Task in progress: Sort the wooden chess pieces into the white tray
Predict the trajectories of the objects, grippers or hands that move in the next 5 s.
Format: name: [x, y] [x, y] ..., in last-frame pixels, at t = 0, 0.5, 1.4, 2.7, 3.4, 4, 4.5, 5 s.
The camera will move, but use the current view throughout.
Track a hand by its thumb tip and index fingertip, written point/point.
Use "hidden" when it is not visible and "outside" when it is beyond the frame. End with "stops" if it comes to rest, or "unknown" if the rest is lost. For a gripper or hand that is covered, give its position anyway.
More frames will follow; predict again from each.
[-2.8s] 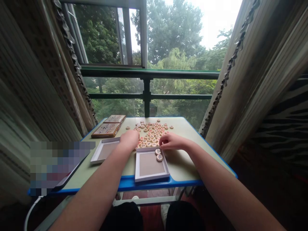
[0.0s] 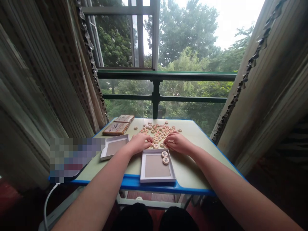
round wooden chess piece: [151, 141] [156, 133] [161, 138] [165, 152] stops
left hand: [151, 144]/[152, 144] [157, 136]/[156, 133] [160, 137]/[160, 136] [155, 148]/[154, 152] [151, 144]/[151, 149] stops
right hand: [167, 143]/[164, 145] [163, 141]/[161, 139] [161, 142]/[161, 137] [166, 154]/[165, 152] [169, 145]/[166, 145] [178, 137]/[176, 138] stops

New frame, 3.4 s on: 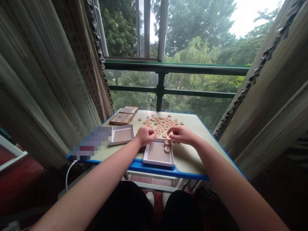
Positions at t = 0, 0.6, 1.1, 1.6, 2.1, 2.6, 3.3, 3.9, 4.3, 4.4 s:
left hand: [154, 134]/[154, 138] [152, 133]/[151, 137] [154, 132]/[152, 137] [154, 133]/[152, 137] [154, 133]/[152, 137] [152, 128]/[150, 133] [162, 120]/[164, 120] [161, 122]/[162, 123] [160, 124]/[159, 126] [160, 125]/[159, 128]
right hand: [171, 136]/[168, 136] [180, 129]/[178, 130] [182, 128]/[180, 128] [182, 127]/[180, 130] [187, 128]/[184, 128] [186, 128]/[184, 129] [184, 128]/[182, 128] [193, 129]/[198, 127] stops

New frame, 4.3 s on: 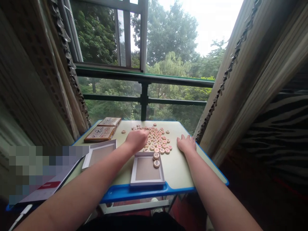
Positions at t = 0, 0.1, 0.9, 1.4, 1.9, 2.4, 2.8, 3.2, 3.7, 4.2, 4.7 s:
left hand: [146, 136]/[145, 138] [146, 137]/[145, 140] [146, 141]/[146, 142] [144, 138]/[145, 139] [142, 139]/[145, 139] [141, 140]/[145, 140] [142, 140]/[146, 140] [139, 137]/[143, 136] [134, 138]/[142, 133] [136, 139]/[143, 137] [147, 136]/[147, 136]
right hand: [178, 137]/[182, 135] [178, 137]/[182, 135] [164, 137]/[157, 140] [156, 145]/[153, 145] [156, 142]/[151, 141] [157, 140]/[153, 138] [155, 140]/[152, 140] [154, 141]/[151, 142] [155, 138]/[153, 141] [154, 140]/[152, 143] [153, 140]/[149, 140]

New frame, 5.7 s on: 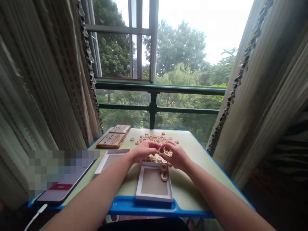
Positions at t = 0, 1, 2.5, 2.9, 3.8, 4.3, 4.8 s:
round wooden chess piece: [161, 151] [174, 168] [166, 172] [164, 172] stops
left hand: [158, 152]/[164, 148] [149, 144]/[153, 145] [152, 153]/[153, 157] [152, 153]/[152, 157] [150, 151]/[152, 155] [145, 149]/[151, 148] [147, 150]/[153, 149]
right hand: [160, 152]/[161, 149] [172, 168]/[175, 174] [167, 176]/[165, 171] [162, 174]/[162, 169] [163, 175]/[164, 173] [166, 172]/[166, 172] [165, 173]/[165, 171]

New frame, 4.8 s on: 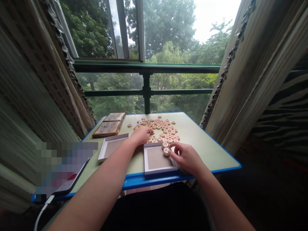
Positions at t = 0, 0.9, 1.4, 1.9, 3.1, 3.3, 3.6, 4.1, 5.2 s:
round wooden chess piece: hidden hidden hidden hidden hidden hidden [150, 125] [158, 127] [158, 150]
left hand: [148, 133]/[153, 133] [144, 132]/[150, 127] [140, 131]/[145, 126] [142, 132]/[145, 128] [144, 130]/[147, 129] [145, 129]/[148, 129] [150, 126]/[151, 123] [159, 126]/[158, 129] [156, 131]/[155, 130]
right hand: [169, 150]/[169, 149] [169, 152]/[169, 148] [171, 150]/[170, 148] [172, 149]/[171, 147] [164, 125]/[166, 124] [164, 127]/[166, 127] [162, 126]/[163, 126] [159, 131]/[157, 126] [159, 152]/[159, 148]

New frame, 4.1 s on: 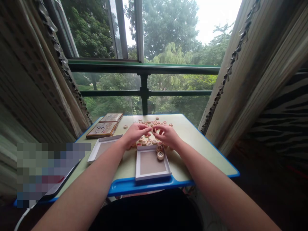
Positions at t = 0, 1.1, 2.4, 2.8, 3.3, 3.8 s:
round wooden chess piece: [153, 130] [150, 154] [160, 155] [160, 158] stops
left hand: [153, 128]/[152, 132] [150, 133]/[150, 132] [148, 138]/[147, 140] stops
right hand: [153, 133]/[152, 128] [152, 156]/[151, 152] [160, 167]/[158, 163] [162, 167]/[158, 163] stops

